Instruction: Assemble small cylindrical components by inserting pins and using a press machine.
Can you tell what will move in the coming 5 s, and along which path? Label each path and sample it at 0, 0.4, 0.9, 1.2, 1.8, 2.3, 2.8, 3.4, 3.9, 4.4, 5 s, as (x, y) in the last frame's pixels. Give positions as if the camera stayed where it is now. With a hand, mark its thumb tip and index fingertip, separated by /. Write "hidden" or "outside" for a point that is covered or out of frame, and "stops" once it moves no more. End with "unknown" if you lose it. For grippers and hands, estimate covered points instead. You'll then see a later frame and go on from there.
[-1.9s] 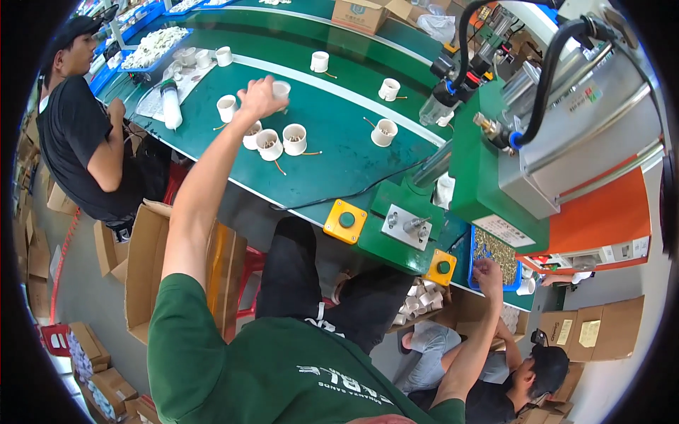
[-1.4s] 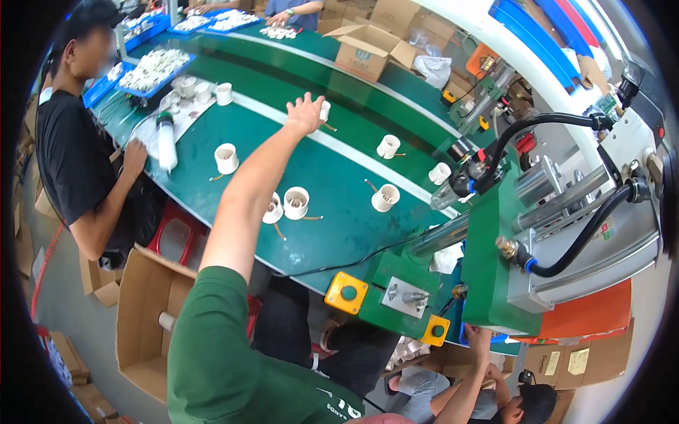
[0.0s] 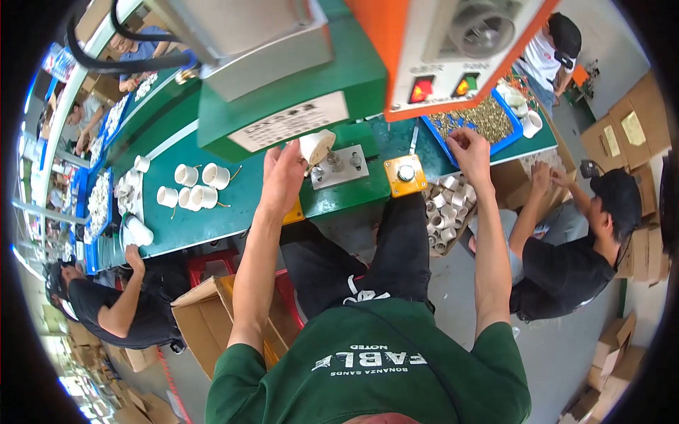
white ceramic lamp socket: (316, 146) (312, 137) (321, 141) (327, 147) (331, 156) stops
left hand: (291, 140)/(299, 126) (291, 136)/(293, 123) (316, 155)/(297, 118) (331, 167)/(319, 132) (307, 211)/(294, 207) (300, 205)/(285, 204) (294, 208)/(279, 204) (292, 209)/(278, 204) (292, 209)/(281, 208) (289, 207)/(282, 211) (343, 172)/(308, 139)
right hand: (450, 140)/(452, 137) (446, 140)/(448, 137) (446, 138)/(447, 135) (447, 141)/(447, 135) (437, 181)/(419, 170) (431, 158)/(423, 152) (384, 139)/(387, 129) (339, 147)/(341, 130) (369, 145)/(373, 129) (412, 175)/(416, 158) (451, 139)/(452, 133)

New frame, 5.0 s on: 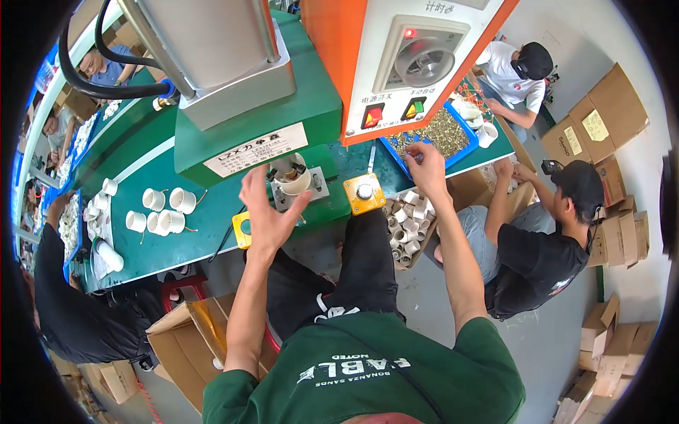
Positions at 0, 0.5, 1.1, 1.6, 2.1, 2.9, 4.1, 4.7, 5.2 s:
white ceramic lamp socket: (291, 175) (288, 175) (188, 179) (180, 184) stops
white ceramic lamp socket: (176, 114) (176, 114) (176, 114) (176, 114) (156, 123) (272, 174) (288, 178) (293, 180) (293, 180)
left hand: (304, 194)/(269, 163) (311, 179)/(287, 155) (206, 184)/(186, 173) (197, 122)/(179, 107) (196, 113)/(188, 114) (264, 168)/(269, 160) (294, 193)/(277, 158) (274, 235)/(256, 231) (267, 230)/(251, 232)
right hand: (407, 156)/(408, 150) (409, 157)/(411, 152) (416, 156)/(417, 153) (430, 157)/(433, 146) (439, 164)/(443, 156) (397, 157)/(399, 155) (395, 160)/(397, 155) (378, 201)/(373, 192) (385, 182)/(386, 177)

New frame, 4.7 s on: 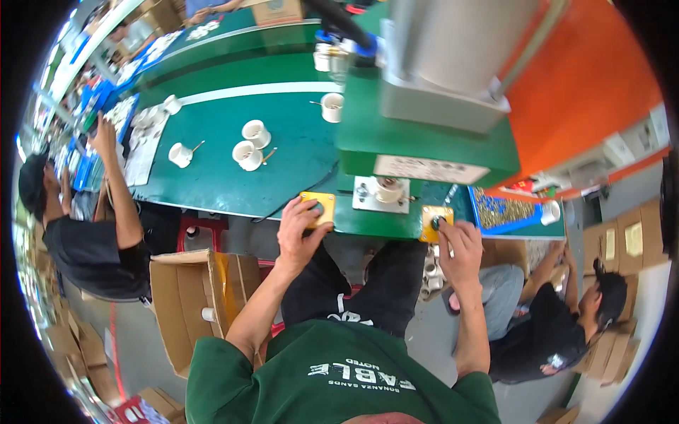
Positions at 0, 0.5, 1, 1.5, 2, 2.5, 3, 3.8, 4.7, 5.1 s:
white ceramic lamp socket: (388, 189) (388, 189) (388, 189) (388, 189) (388, 189) (388, 189) (388, 189) (343, 171) hidden hidden
left hand: (331, 225)/(318, 214) (326, 216)/(312, 213) (319, 217)/(308, 210) unknown
right hand: (442, 234)/(443, 225) (456, 219)/(459, 215) (445, 197)/(445, 188) (399, 179)/(403, 159) (400, 185)/(400, 171) (443, 225)/(450, 212) (443, 221)/(455, 207) (490, 204)/(495, 197) (495, 212)/(497, 207) (494, 213)/(498, 204)

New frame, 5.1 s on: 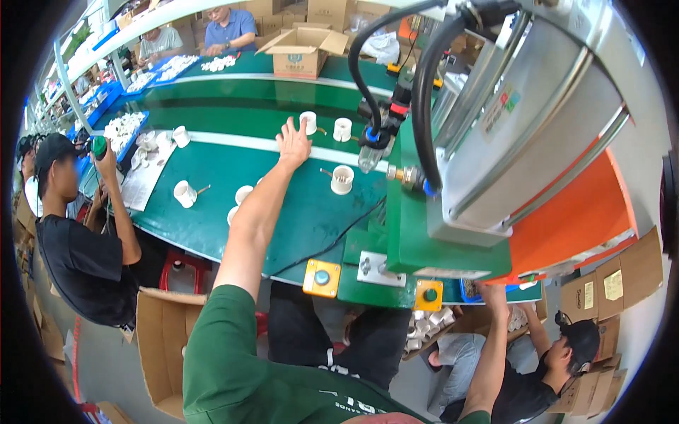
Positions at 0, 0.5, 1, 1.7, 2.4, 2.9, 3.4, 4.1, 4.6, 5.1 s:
white ceramic lamp socket: (308, 123) (307, 126) (343, 161) (455, 281) (444, 273) (435, 273) (408, 257) (401, 261) (393, 259) (393, 259)
left hand: (307, 144)/(303, 119) (307, 132)/(305, 123) (328, 201)/(333, 196) (350, 218)/(359, 211) (357, 221)/(359, 208) (381, 261)/(381, 225) (367, 229)/(372, 215) (377, 264)/(378, 240) (325, 284)/(319, 275) (329, 282)/(321, 277)
right hand: (476, 282)/(480, 274) (479, 286)/(481, 282) (465, 266)/(466, 265) (463, 268)/(464, 266) (461, 267)/(463, 265) (463, 266)/(463, 264) (451, 278)/(452, 275) (439, 289)/(441, 284) (432, 304)/(434, 294) (436, 299)/(436, 293)

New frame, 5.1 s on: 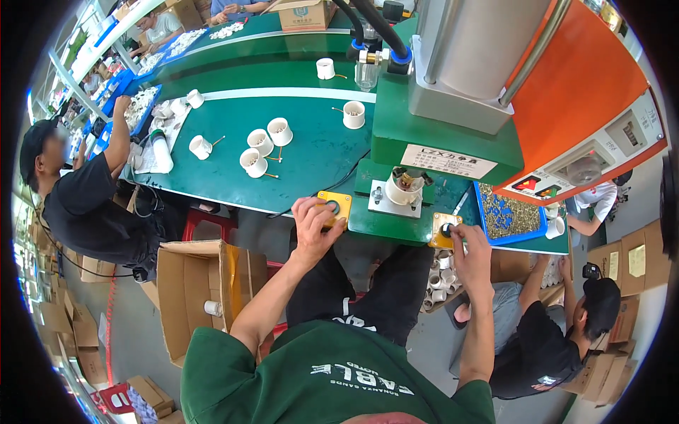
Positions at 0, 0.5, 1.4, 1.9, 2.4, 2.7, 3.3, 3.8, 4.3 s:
white ceramic lamp socket: (403, 185) (403, 185) (403, 185) (403, 185) (403, 185) (403, 185) (400, 183) (383, 180) (282, 153)
left hand: (343, 219)/(333, 212) (332, 215)/(323, 203) (334, 217)/(323, 203) (335, 216)/(324, 203) (331, 214)/(328, 211) (324, 211)/(321, 213) (402, 194)/(389, 170) (397, 186)/(384, 163) (290, 165)/(282, 136)
right hand: (455, 236)/(455, 230) (456, 209)/(458, 203) (412, 175)/(415, 168) (411, 176)/(415, 172) (444, 229)/(452, 217) (439, 228)/(454, 214) (482, 213)/(482, 204) (486, 219)/(487, 210) (491, 217)/(493, 217)

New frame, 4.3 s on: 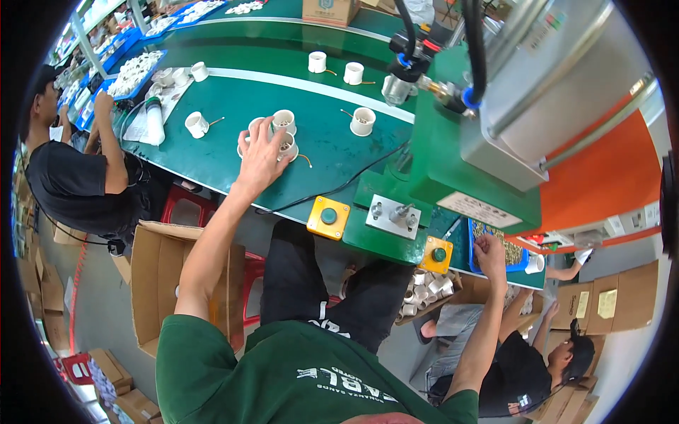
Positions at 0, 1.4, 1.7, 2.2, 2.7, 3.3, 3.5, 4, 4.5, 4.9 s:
white ceramic lamp socket: (284, 148) (293, 135) stops
white ceramic lamp socket: (317, 63) (331, 77) (351, 104) (407, 192) (419, 200) (408, 202) stops
left hand: (288, 160)/(285, 129) (337, 82)/(328, 80) (349, 140)/(354, 139) (370, 161)/(379, 159) (386, 192)/(381, 169) (388, 214)/(398, 177) (384, 219)/(390, 186) (331, 228)/(327, 217) (334, 227)/(329, 217) (328, 225)/(319, 212)
right hand: (476, 245)/(478, 246) (477, 252)/(492, 243) (474, 232)/(479, 234) (472, 234)/(474, 233) (474, 233)/(477, 232) (447, 256)/(448, 249) (446, 261)/(445, 252) (446, 265)/(441, 254) (452, 259)/(453, 246) (449, 232)/(453, 227)

